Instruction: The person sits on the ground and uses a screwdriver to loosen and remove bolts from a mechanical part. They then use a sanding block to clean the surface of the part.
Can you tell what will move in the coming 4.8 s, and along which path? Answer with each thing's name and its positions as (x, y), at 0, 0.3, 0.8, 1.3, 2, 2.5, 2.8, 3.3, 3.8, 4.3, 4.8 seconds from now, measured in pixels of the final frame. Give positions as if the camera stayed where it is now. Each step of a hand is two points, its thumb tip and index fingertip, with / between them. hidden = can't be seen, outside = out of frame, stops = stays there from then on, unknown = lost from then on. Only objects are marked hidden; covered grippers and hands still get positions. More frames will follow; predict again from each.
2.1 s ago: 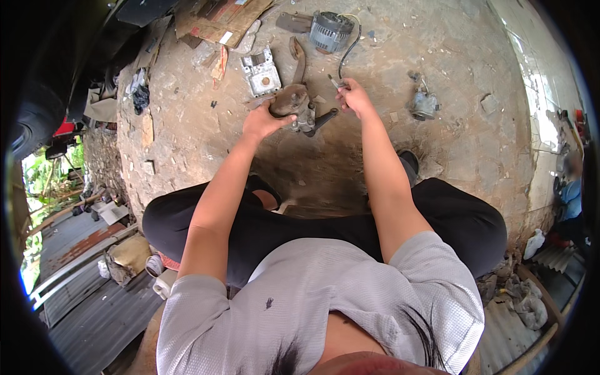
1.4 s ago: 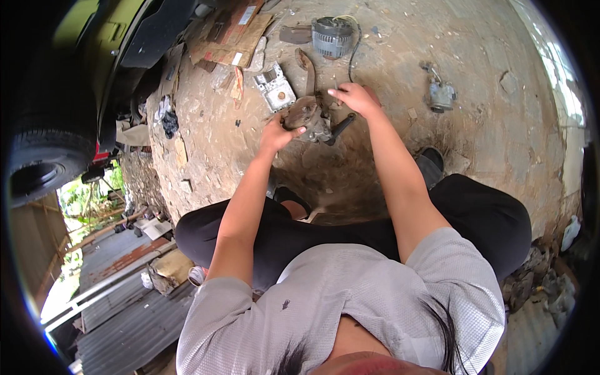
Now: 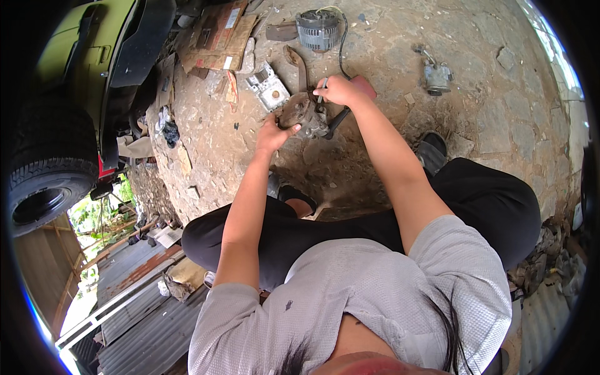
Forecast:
right hand: (312, 92)/(320, 93) (313, 96)/(321, 96) (313, 100)/(318, 100) (311, 101)/(316, 102) (321, 81)/(326, 85) (319, 84)/(327, 92) (319, 87)/(327, 94) (319, 88)/(329, 94) (322, 89)/(329, 92) stops

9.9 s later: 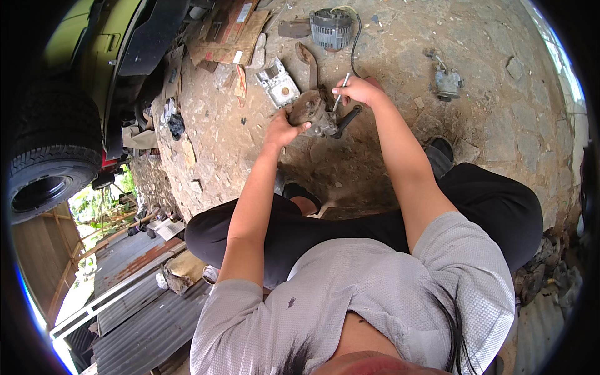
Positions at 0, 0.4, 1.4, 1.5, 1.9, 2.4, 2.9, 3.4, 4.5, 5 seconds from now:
thin silver metal hand tool: (341, 92) (343, 89) (341, 87) (342, 81) (340, 90) (343, 81) (342, 86) (346, 80) (358, 88) (372, 106)
right hand: (332, 91)/(336, 95) (335, 86)/(337, 92) (333, 81)/(337, 87) (334, 79)/(336, 86) (333, 84)/(335, 91) (333, 83)/(335, 88) (334, 85)/(334, 88) (339, 81)/(336, 84) (353, 83)/(353, 88) (365, 100)/(366, 101)

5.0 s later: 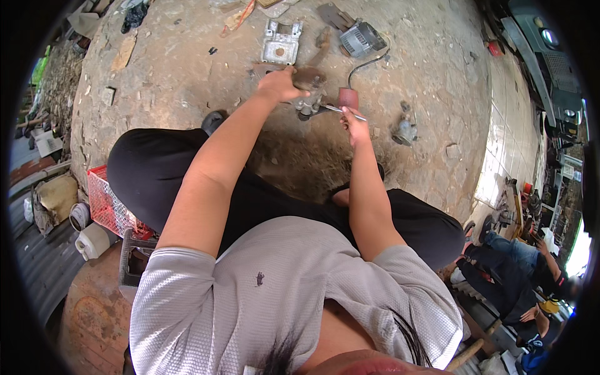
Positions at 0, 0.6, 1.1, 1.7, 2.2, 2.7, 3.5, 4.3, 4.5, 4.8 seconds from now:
thin silver metal hand tool: (345, 112) (344, 107) (348, 94) (348, 101) (338, 96) (348, 96) (344, 101) (335, 97) (335, 95) (332, 91)
left hand: (308, 96)/(291, 70) (308, 96)/(291, 69) (309, 95)/(290, 68) (308, 96)/(291, 70) (310, 96)/(290, 69) (309, 96)/(290, 70) (308, 97)/(289, 69) (301, 97)/(280, 69) stops
right hand: (345, 105)/(342, 106) (342, 101)/(340, 105) (337, 91)/(342, 93) (341, 92)/(343, 95) (327, 96)/(328, 96) (344, 91)/(343, 94) (342, 94)/(340, 98) (334, 89)/(331, 92) (334, 86)/(331, 91) (329, 84)/(331, 88)

